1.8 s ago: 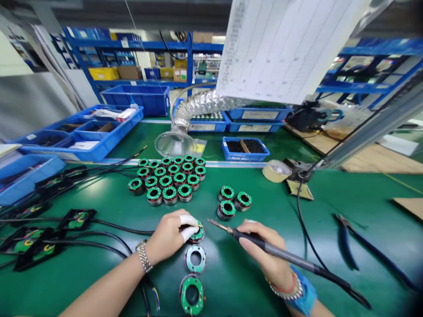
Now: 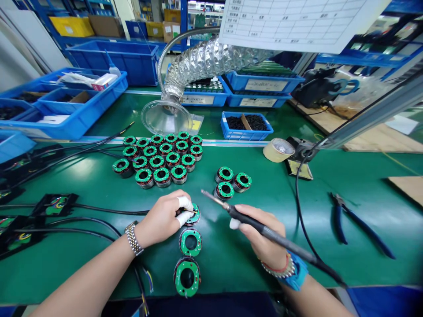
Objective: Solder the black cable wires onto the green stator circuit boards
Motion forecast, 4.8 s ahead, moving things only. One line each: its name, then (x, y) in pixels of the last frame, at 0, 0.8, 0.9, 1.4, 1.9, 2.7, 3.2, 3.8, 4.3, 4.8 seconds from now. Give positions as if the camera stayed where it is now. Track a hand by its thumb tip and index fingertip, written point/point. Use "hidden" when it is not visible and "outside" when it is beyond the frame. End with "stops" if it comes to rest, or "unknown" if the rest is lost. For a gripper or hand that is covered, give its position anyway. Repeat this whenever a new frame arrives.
soldering iron: (263, 230) (215, 213) (228, 214) (272, 250) (265, 245) (264, 257) (269, 251) (271, 241) (229, 247) (217, 244)
stator with green circuit board: (192, 216) (191, 215) (191, 215) (191, 216) (191, 216) (192, 217) (192, 217) (195, 196) (192, 194) (192, 194)
black cable with controller box: (109, 210) (105, 208) (104, 209) (107, 211) (106, 211) (106, 211) (107, 211) (117, 206) (127, 209) (127, 209)
left hand: (189, 212)/(192, 215) (190, 211)/(190, 215) (189, 211)/(191, 215) (190, 212)/(188, 217) (191, 212)/(190, 217) (191, 211)/(190, 217) (192, 212)/(188, 219) (188, 195)/(192, 192) (129, 267)/(135, 265) (142, 217)/(152, 206)
right hand: (237, 222)/(233, 214) (197, 224)/(198, 199) (205, 220)/(207, 201) (244, 237)/(233, 231) (236, 234)/(227, 232) (237, 243)/(225, 238) (246, 237)/(236, 228) (248, 228)/(245, 217) (211, 254)/(206, 234) (197, 245)/(194, 227)

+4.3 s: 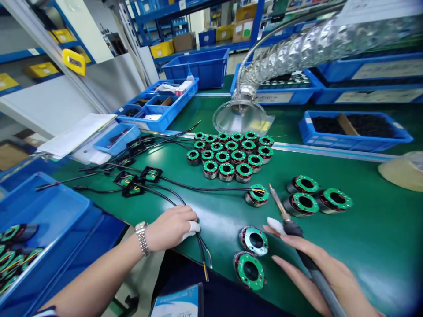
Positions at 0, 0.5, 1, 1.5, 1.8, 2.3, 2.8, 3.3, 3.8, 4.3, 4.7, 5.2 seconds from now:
soldering iron: (309, 262) (292, 252) (310, 250) (320, 248) (333, 254) (318, 258) (360, 283) (401, 315) outside outside (406, 314) outside
stator with green circuit board: (254, 240) (253, 233) (258, 229) stops
black cable with controller box: (177, 195) (187, 190) (185, 198) (189, 198) (191, 198) (189, 201) (191, 203) (192, 202) (192, 202) (193, 202) (193, 203) (193, 195)
left hand: (195, 233)/(198, 235) (221, 195)/(228, 190) (245, 219)/(251, 218) (254, 225)/(261, 225) (260, 229)/(265, 227) (260, 232)/(268, 229) (258, 225)/(256, 228) (258, 226)/(257, 231) stops
right hand: (278, 260)/(277, 236) (263, 243)/(264, 224) (270, 238)/(276, 217) (274, 231)/(285, 215) (283, 232)/(294, 218) (274, 234)/(282, 223) (313, 247)/(307, 238) (341, 280)/(323, 265) (335, 280)/(317, 265) (346, 279)/(333, 262) (341, 269)/(336, 252) (358, 289)/(340, 276)

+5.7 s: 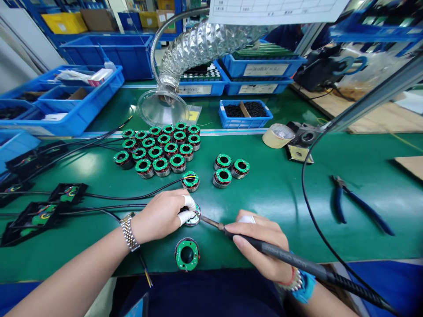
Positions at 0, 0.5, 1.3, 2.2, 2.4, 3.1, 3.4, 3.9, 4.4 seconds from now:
soldering iron: (266, 248) (265, 253) (208, 225) (265, 254) (265, 254) (269, 250) (226, 241) (212, 256) (217, 233)
stator with green circuit board: (192, 216) (192, 216) (193, 214) (193, 214) (193, 214) (193, 214) (193, 217) (190, 200) (190, 200)
stator with green circuit board: (187, 254) (187, 254) (187, 254) (187, 254) (187, 254) (187, 254) (187, 254) (187, 255) (191, 231)
black cable with controller box: (111, 214) (111, 214) (111, 214) (111, 214) (111, 214) (111, 214) (111, 214) (111, 221) (109, 235)
left hand: (193, 214)/(192, 217) (193, 216)/(193, 217) (190, 213)/(191, 221) (192, 215)/(190, 219) (192, 214)/(190, 219) (192, 215)/(191, 221) (187, 213)/(192, 214) (149, 270)/(148, 268) (181, 234)/(187, 231)
right hand: (238, 235)/(226, 232) (239, 239)/(225, 234) (190, 223)/(191, 200) (238, 241)/(225, 236) (238, 241)/(225, 237) (244, 238)/(235, 228) (209, 230)/(204, 221) (195, 268)/(188, 240) (198, 241)/(195, 218)

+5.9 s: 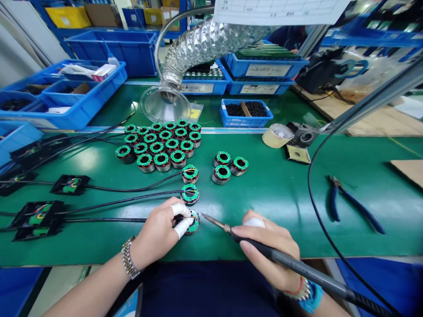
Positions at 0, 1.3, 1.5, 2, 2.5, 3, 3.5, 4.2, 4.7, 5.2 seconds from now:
soldering iron: (272, 254) (270, 256) (251, 246) (219, 233) (254, 246) (268, 255) (266, 257) (232, 237) (216, 230) (271, 267)
right hand: (245, 240)/(232, 233) (244, 244)/(233, 235) (224, 232)/(219, 221) (196, 231)/(196, 209) (223, 229)/(220, 221) (241, 244)/(227, 238) (239, 245)/(225, 240) (209, 233)/(209, 217) (195, 233)/(194, 212) (246, 253)/(231, 246)

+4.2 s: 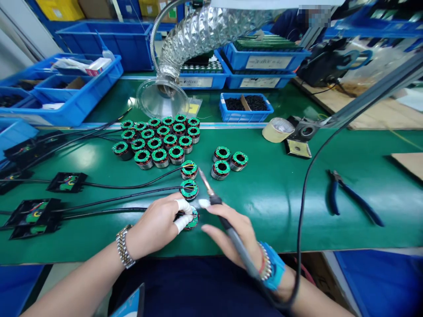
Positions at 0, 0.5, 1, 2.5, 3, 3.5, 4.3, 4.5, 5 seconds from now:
soldering iron: (231, 232) (214, 226) (269, 262) (295, 252) (331, 147) (354, 140) (318, 130) stops
left hand: (189, 216)/(190, 219) (188, 217)/(188, 224) (188, 218)/(188, 223) (188, 217)/(188, 223) (186, 225)/(193, 214) (183, 218)/(190, 209) (186, 218)/(192, 211) (187, 217)/(192, 211) (168, 210)/(177, 190)
right hand: (208, 229)/(208, 212) (194, 229)/(192, 208) (245, 248)/(230, 241) (268, 240)/(253, 231) (304, 144)/(306, 136) (340, 135)/(339, 136) (295, 134)/(294, 143) (262, 159)/(264, 159) (211, 192)/(203, 187)

